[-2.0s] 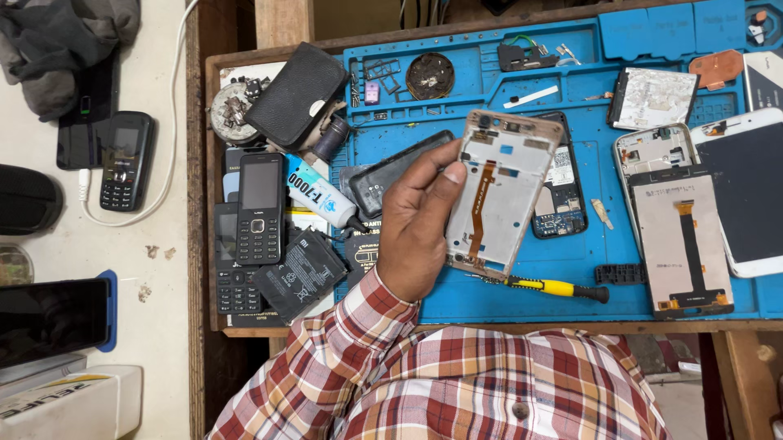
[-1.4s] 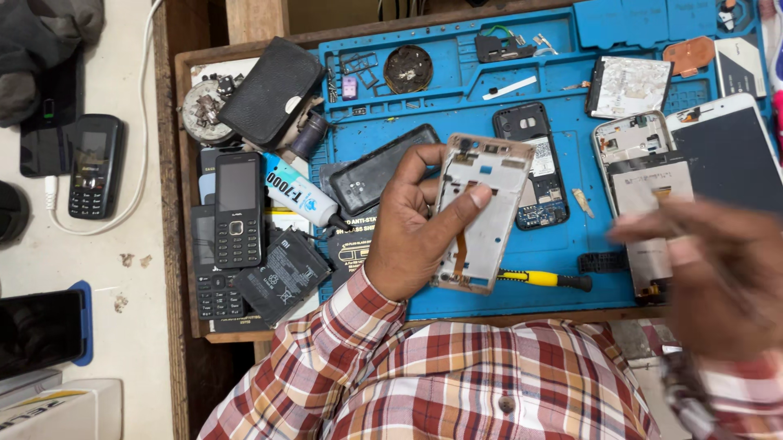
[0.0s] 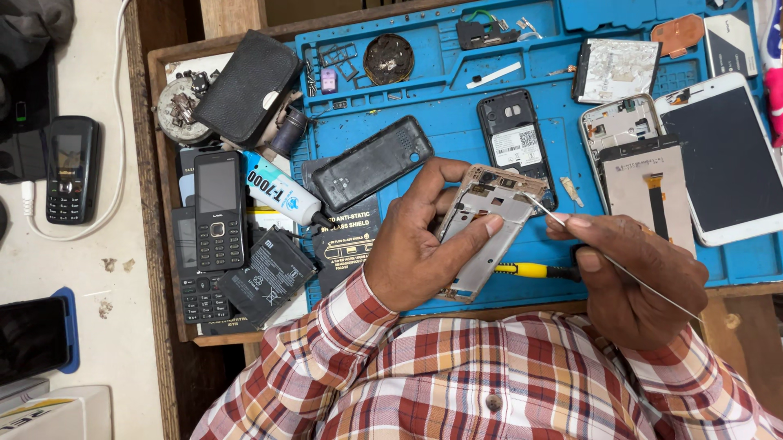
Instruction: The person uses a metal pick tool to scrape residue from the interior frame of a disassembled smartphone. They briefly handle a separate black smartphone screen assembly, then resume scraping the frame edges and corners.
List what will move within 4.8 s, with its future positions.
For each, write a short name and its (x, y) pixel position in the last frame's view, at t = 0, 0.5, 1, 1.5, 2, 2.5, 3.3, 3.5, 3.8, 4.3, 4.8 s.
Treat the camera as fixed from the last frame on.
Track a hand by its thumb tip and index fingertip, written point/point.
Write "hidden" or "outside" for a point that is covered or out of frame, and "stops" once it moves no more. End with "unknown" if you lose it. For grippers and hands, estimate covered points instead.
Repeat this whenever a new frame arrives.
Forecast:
gold and silver smartphone frame: (485, 232) (487, 231) (479, 226) (482, 227) (482, 233) (485, 232) (464, 214) (443, 185) (363, 204) (363, 205) (356, 208)
thin metal pick tool: (614, 260) (631, 249) (639, 246) (631, 248) (649, 250) (643, 241) (649, 242) (676, 240) (643, 247) (559, 247) (487, 248)
left hand: (497, 221)/(481, 181) (496, 226)/(485, 184) (487, 214)/(472, 174) (488, 215)/(474, 174) (490, 218)/(477, 178) (493, 220)/(481, 180) (466, 194)/(454, 157) (415, 158)/(418, 125) (339, 143)/(403, 112) (284, 141)/(416, 132) (276, 160)/(399, 126)
right hand: (584, 245)/(578, 220) (598, 242)/(586, 214) (613, 235)/(598, 216) (601, 236)/(588, 213) (622, 241)/(607, 212) (618, 232)/(602, 206) (628, 232)/(610, 208) (633, 217)/(624, 203) (613, 228)/(617, 214) (684, 229)/(721, 192) (490, 285)/(483, 219)

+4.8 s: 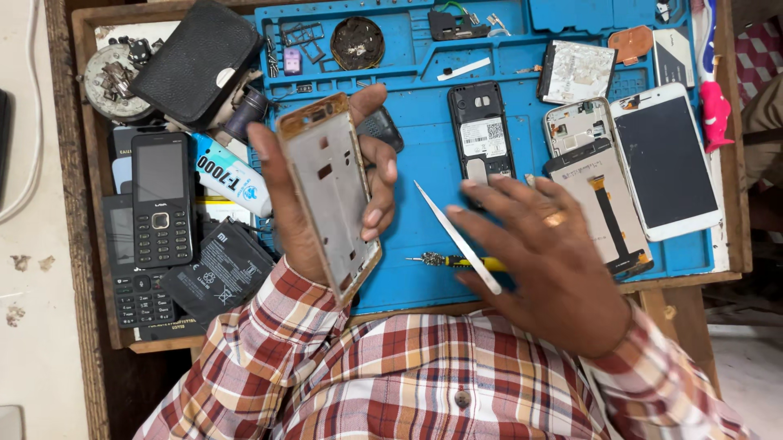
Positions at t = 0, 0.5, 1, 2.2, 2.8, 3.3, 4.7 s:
gold and silver smartphone frame: (330, 196) (330, 192) (340, 188) (373, 214) (385, 232) (408, 223) (390, 218)
thin metal pick tool: (460, 240) (463, 222) (463, 222) hidden hidden hidden hidden
black smartphone screen assembly: (599, 208) (593, 205) (662, 187) (418, 216) (422, 238) (414, 231) (380, 228)
left hand: (242, 137)/(377, 111) (242, 127)/(368, 88) (264, 112)/(387, 96) (342, 130)/(449, 138) (375, 198)/(463, 146) (406, 249)/(454, 157) (334, 188)/(420, 131)
right hand: (462, 277)/(459, 210) (572, 249)/(616, 174) (705, 190)/(732, 144) (457, 241)/(456, 172) (470, 245)/(493, 196) (466, 243)/(479, 202) (385, 327)/(404, 228)

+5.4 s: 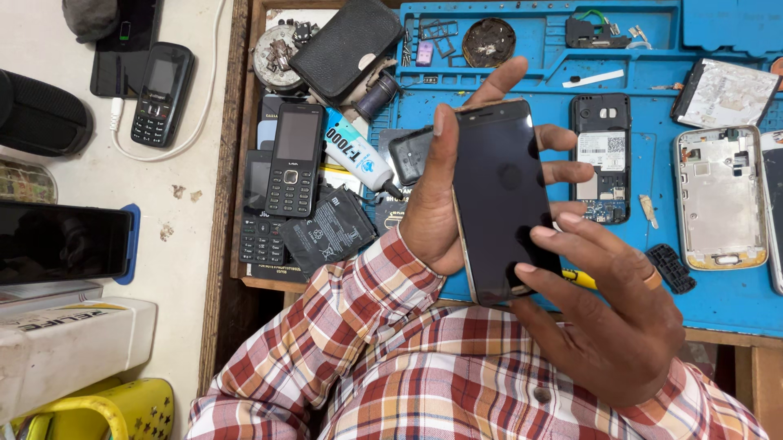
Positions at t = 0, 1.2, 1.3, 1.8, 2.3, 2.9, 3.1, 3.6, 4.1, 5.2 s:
gold and silver smartphone frame: (502, 203) (518, 217) (525, 203) (558, 192) (562, 200) (561, 219) (540, 206) (607, 148) (598, 136) (568, 173)
black smartphone screen assembly: (505, 202) (524, 216) (530, 202) (562, 192) (566, 199) (564, 219) (541, 204) (611, 146) (602, 134) (579, 172)
left hand: (431, 114)/(515, 87) (459, 119)/(564, 109) (479, 125)/(556, 113) (538, 155)/(558, 136) (533, 152)/(563, 142) (522, 157)/(526, 187) (511, 129)/(517, 163) (560, 178)/(579, 140) (547, 179)/(551, 145) (601, 289)/(567, 115)
right hand: (511, 300)/(528, 269) (547, 265)/(561, 205) (556, 257)/(574, 199) (584, 235)/(583, 218) (586, 236)/(584, 235) (602, 223)/(590, 242) (590, 233)/(570, 215) (638, 200)/(621, 167) (622, 219)/(625, 171) (523, 301)/(542, 184)

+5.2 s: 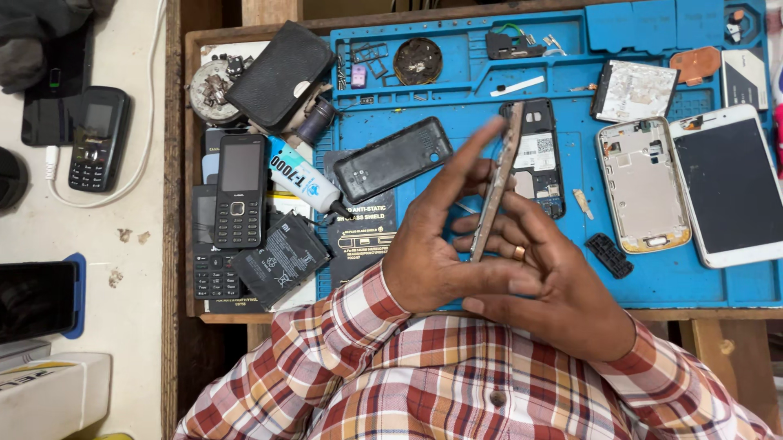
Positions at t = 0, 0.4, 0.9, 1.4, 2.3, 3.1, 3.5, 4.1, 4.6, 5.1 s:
gold and silver smartphone frame: (497, 183) (499, 198) (488, 213) (411, 159) (435, 162) (460, 195) (471, 207) (473, 208) (382, 153) (407, 163)
black smartphone screen assembly: (502, 183) (517, 197) (552, 212) (640, 195) (584, 183) stops
yellow and black screwdriver: (525, 275) (525, 275) (525, 275) (525, 275) (525, 275) (564, 194) (554, 195) (560, 204) (505, 263) (486, 280)
left hand: (531, 289)/(489, 131) (532, 296)/(490, 149) (507, 272)/(483, 153) (356, 139)/(441, 108) (369, 135)/(463, 124) (412, 141)/(500, 145) (429, 163)/(489, 111) (436, 169)/(489, 114) (315, 132)/(399, 90) (336, 130)/(430, 108)
right hand: (475, 307)/(480, 194) (484, 313)/(481, 203) (488, 313)/(477, 224) (631, 272)/(549, 183) (519, 288)/(530, 255) (553, 189)/(549, 151) (544, 189)/(538, 148) (549, 189)/(541, 152) (500, 270)/(499, 247) (514, 257)/(537, 249)

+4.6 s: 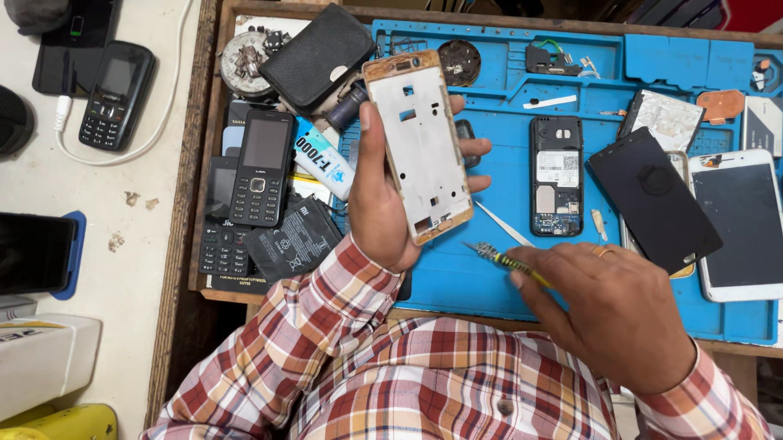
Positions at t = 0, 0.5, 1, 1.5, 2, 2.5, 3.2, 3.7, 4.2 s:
gold and silver smartphone frame: (418, 145) (443, 159) (459, 163) (461, 165) (465, 191) (500, 243) (498, 228) (483, 184) (447, 161)
thin metal pick tool: (499, 221) (499, 221) (518, 227) (586, 238) (589, 241) (640, 254) (655, 246) (576, 276) (547, 293)
yellow and black screwdriver: (529, 270) (510, 286) stops
left hand: (359, 115)/(442, 86) (378, 116)/(472, 108) (407, 121)/(490, 114) (421, 114)/(489, 118) (433, 127)/(493, 114) (503, 185)/(558, 169) (495, 183)/(536, 145) (455, 150)/(498, 105) (394, 121)/(446, 84)
right hand: (521, 277)/(521, 254) (529, 268)/(552, 262) (541, 256)/(557, 252) (599, 254)/(595, 229) (538, 228)/(531, 211) (586, 242)/(586, 215) (603, 222)/(591, 201) (536, 258)/(518, 240) (516, 277)/(498, 258)

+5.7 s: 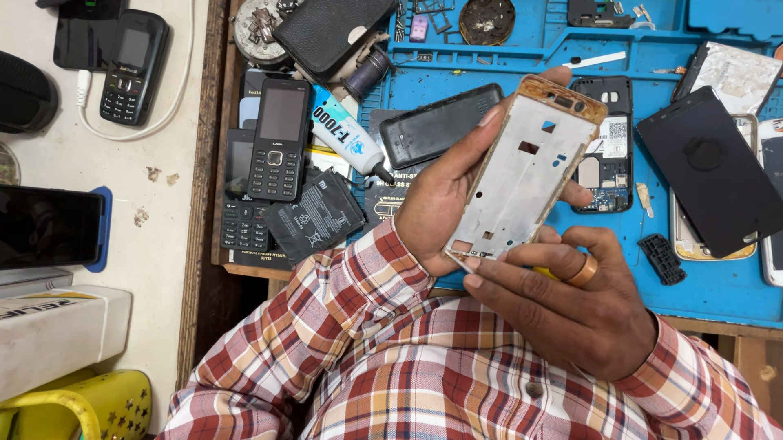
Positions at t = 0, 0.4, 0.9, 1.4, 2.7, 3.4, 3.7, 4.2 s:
gold and silver smartphone frame: (526, 174) (540, 195) (541, 196) (542, 212) (545, 213) (543, 209) (543, 208) (541, 193)
thin metal pick tool: (471, 269) (523, 228) (519, 244) (635, 245) (639, 252) (623, 259) (617, 260) (560, 288)
left hand: (485, 106)/(546, 95) (516, 126)/(573, 124) (522, 130)/(578, 130) (536, 149)/(597, 138) (522, 132)/(601, 141) (527, 137)/(601, 133) (529, 135)/(598, 136) (505, 112)/(588, 118)
right hand: (492, 305)/(473, 282) (539, 263)/(526, 241) (527, 270)/(517, 244) (594, 211)/(592, 188) (608, 220)/(604, 197) (591, 228)/(592, 203) (584, 231)/(585, 206) (529, 261)/(525, 239)

